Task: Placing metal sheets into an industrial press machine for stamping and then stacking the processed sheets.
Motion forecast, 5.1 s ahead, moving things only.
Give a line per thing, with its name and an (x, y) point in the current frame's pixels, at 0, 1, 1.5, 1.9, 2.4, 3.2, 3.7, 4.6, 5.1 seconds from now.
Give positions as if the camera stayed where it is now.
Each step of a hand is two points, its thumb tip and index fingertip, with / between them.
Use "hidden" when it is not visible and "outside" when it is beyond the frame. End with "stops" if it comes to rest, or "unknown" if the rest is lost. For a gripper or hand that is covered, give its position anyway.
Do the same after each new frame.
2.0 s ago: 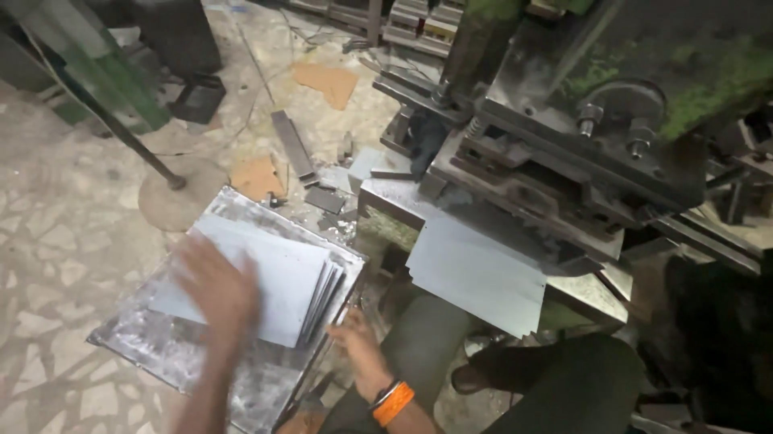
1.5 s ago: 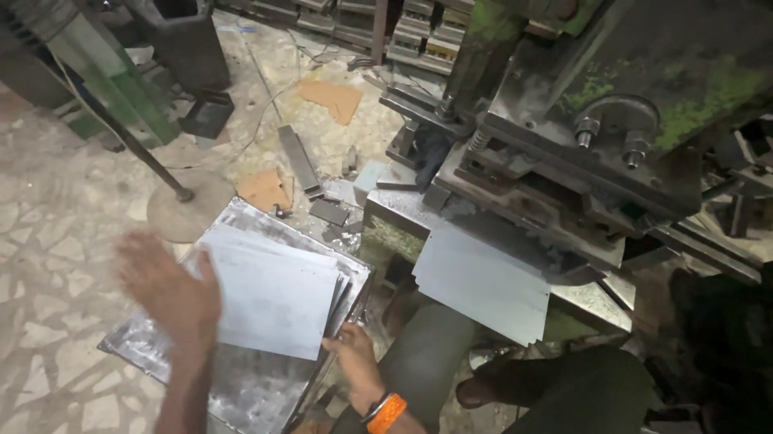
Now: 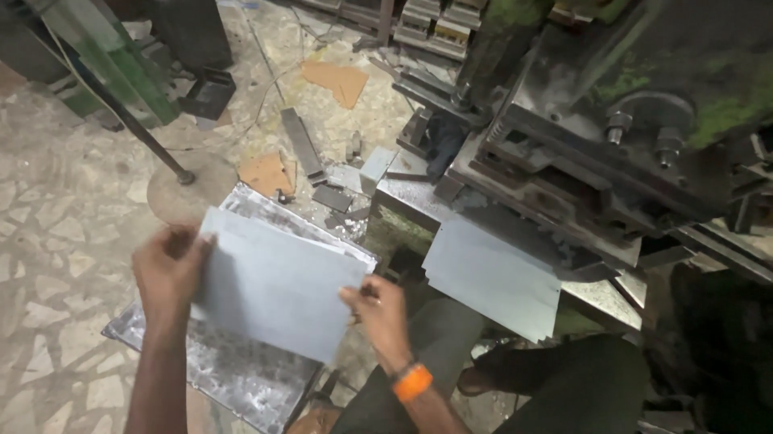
grey metal sheet: (278, 286) (294, 299) (353, 263) (535, 241) (578, 187) (584, 182) (580, 183) (491, 259) (501, 272)
left hand: (206, 239)/(186, 225) (288, 257)/(251, 230) (312, 250)/(274, 231) (453, 229)/(455, 220) (463, 224)/(473, 230) (504, 294)/(510, 282) (496, 290)/(503, 279) (396, 216)/(397, 204) (322, 240)/(298, 206)
right hand: (345, 293)/(353, 293) (356, 346)/(359, 324) (407, 303)/(413, 275) (502, 295)/(506, 287) (547, 193)/(544, 194) (560, 193)/(545, 200) (553, 195)/(541, 205) (481, 304)/(464, 318) (353, 321)/(359, 302)

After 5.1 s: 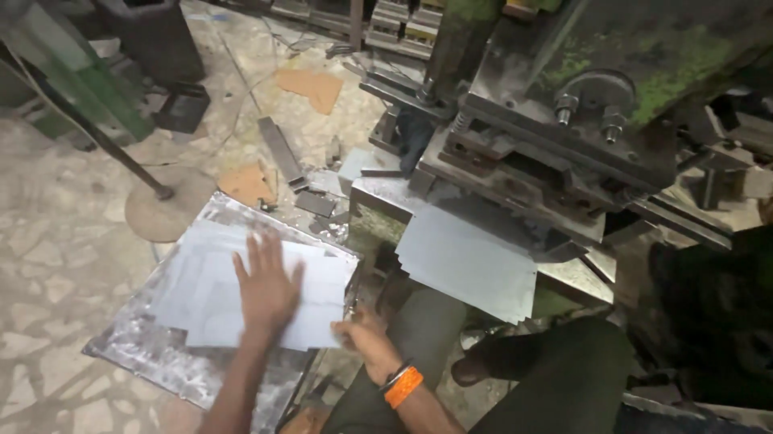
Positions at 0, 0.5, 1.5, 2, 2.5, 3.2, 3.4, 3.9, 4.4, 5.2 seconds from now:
grey metal sheet: (275, 298) (337, 260) (507, 205) (503, 175) (520, 176) (513, 177) (511, 184) (504, 199) (455, 262) (455, 262)
left hand: (298, 254)/(272, 224) (289, 241)/(253, 227) (428, 193)/(432, 198) (434, 228)/(446, 225) (440, 228)/(449, 229) (438, 230)/(446, 230) (437, 229)/(445, 229) (397, 212)/(400, 209) (264, 209)/(252, 194) (193, 272)/(173, 270)
right hand: (338, 330)/(343, 311) (408, 300)/(402, 284) (498, 237)/(497, 247) (494, 189)/(489, 184) (509, 185)/(498, 189) (506, 186)/(493, 196) (505, 187)/(492, 195) (503, 224)/(495, 232) (384, 306)/(378, 317) (311, 331)/(306, 316)

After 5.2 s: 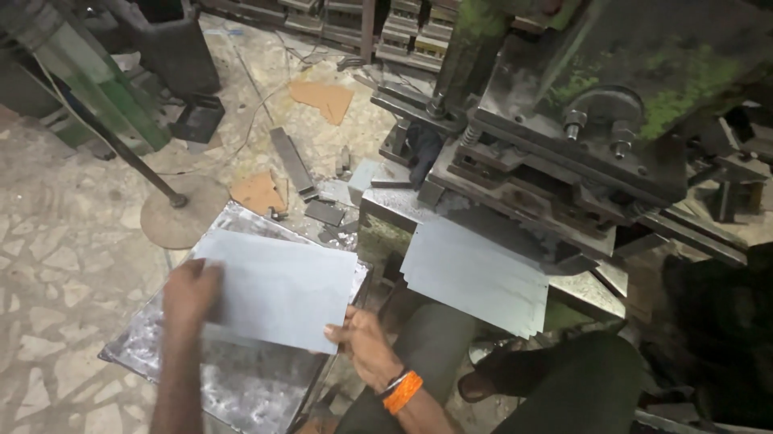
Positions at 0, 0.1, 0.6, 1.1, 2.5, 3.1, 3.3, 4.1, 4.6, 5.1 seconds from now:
grey metal sheet: (275, 289) (267, 290) (273, 289) (346, 257) (561, 165) (568, 160) (547, 181) (468, 257) (524, 253) (524, 253)
grey metal sheet: hidden hidden hidden hidden (272, 272) (272, 272) (272, 272) (272, 272) (286, 296) (400, 240)
left hand: (215, 267)/(196, 264) (198, 273)/(190, 268) (205, 282)/(198, 280) (278, 257)/(275, 250) (472, 241)/(484, 248) (473, 247)/(485, 251) (473, 251)/(483, 253) (290, 192)/(288, 184) (325, 280)/(288, 250) (349, 246)/(346, 228)
right hand: (330, 331)/(325, 316) (329, 333)/(325, 310) (330, 327)/(346, 280) (425, 299)/(420, 270) (533, 185)/(524, 193) (536, 184)/(521, 195) (536, 186)/(521, 196) (465, 294)/(455, 310) (341, 320)/(349, 297) (477, 285)/(475, 273)

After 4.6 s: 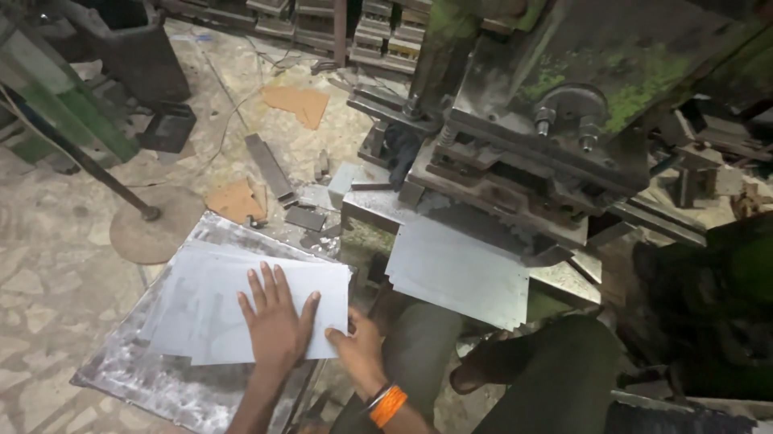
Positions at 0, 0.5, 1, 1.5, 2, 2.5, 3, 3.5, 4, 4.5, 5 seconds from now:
grey metal sheet: (275, 311) (391, 246) (491, 219) (502, 183) (511, 177) (528, 177) (533, 175) (526, 204) (516, 246) (523, 260) (523, 260)
grey metal sheet: hidden hidden hidden (311, 275) (311, 275) (311, 275) (311, 275) (311, 275) (311, 275) (266, 306) (385, 267)
left hand: (316, 295)/(275, 267) (339, 260)/(335, 241) (452, 216)/(450, 212) (435, 196)/(445, 203) (462, 246)/(469, 246) (461, 262)/(466, 263) (458, 263)/(464, 265) (459, 265)/(465, 266) (345, 215)/(348, 215) (266, 277)/(223, 259) (313, 258)/(303, 260)
right hand: (334, 336)/(341, 311) (470, 290)/(467, 278) (508, 250)/(506, 257) (504, 194)/(499, 199) (508, 189)/(501, 187) (512, 191)/(506, 200) (511, 192)/(502, 199) (511, 195)/(505, 195) (467, 286)/(461, 290) (329, 319)/(351, 287) (454, 288)/(452, 267)

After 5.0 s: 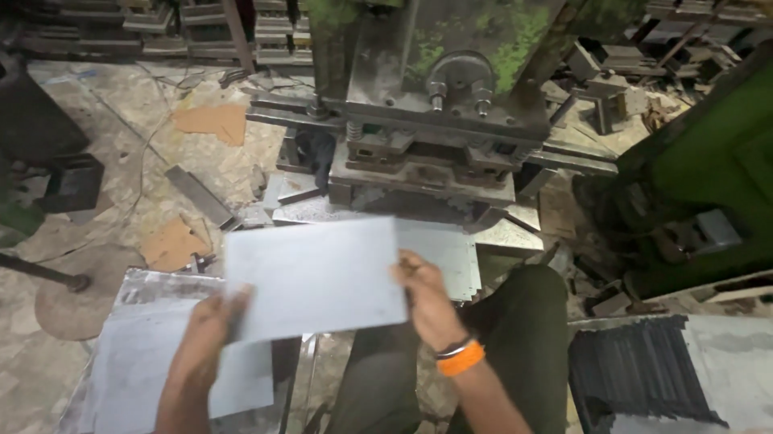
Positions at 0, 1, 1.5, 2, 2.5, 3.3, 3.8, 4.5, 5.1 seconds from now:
grey metal sheet: (314, 277) (431, 152) (435, 148) (434, 152) (423, 189) (404, 249) stops
grey metal sheet: hidden (188, 341) (188, 341) (188, 341) (188, 341) (188, 341) (281, 283) (421, 172) (438, 146)
left hand: (243, 288)/(237, 291) (358, 225)/(368, 222) (368, 238)/(377, 235) (390, 248)/(398, 245) (400, 250)/(406, 250) (181, 287)/(137, 274) (227, 287)/(195, 285) (348, 179)/(364, 189) (412, 248)/(416, 245)
right hand: (394, 276)/(388, 255) (427, 163)/(424, 165) (431, 165)/(426, 172) (428, 165)/(424, 175) (432, 169)/(427, 168) (336, 310)/(335, 312) (354, 305)/(347, 286) (432, 194)/(428, 199) (440, 162)/(435, 163)

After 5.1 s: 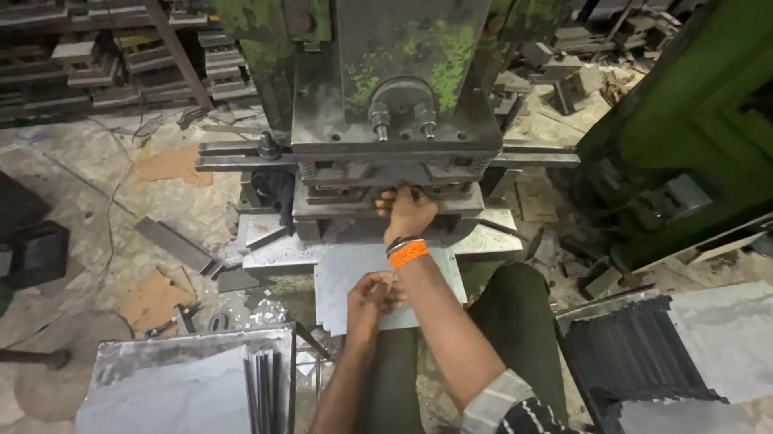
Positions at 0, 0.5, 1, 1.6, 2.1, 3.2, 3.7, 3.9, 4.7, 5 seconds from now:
grey metal sheet: (396, 175) (395, 174) (397, 176) (373, 232) (351, 283) stops
grey metal sheet: (167, 395) (167, 395) (167, 395) (167, 395) (167, 395) (370, 231) (374, 172) (378, 166) stops
left hand: (387, 281)/(392, 277) (388, 282)/(393, 277) (389, 285)/(396, 282) (369, 289)/(375, 285) (48, 376)/(26, 369) (308, 269)/(303, 248) (318, 231)/(329, 225) (354, 256)/(367, 253) (378, 267)/(382, 264) (378, 271)/(385, 264)
right hand: (403, 188)/(398, 191) (397, 186)/(394, 193) (396, 191)/(392, 196) (415, 189)/(407, 190) (377, 308)/(379, 338) (396, 292)/(391, 286) (377, 183)/(374, 190) (376, 178)/(374, 178) stops

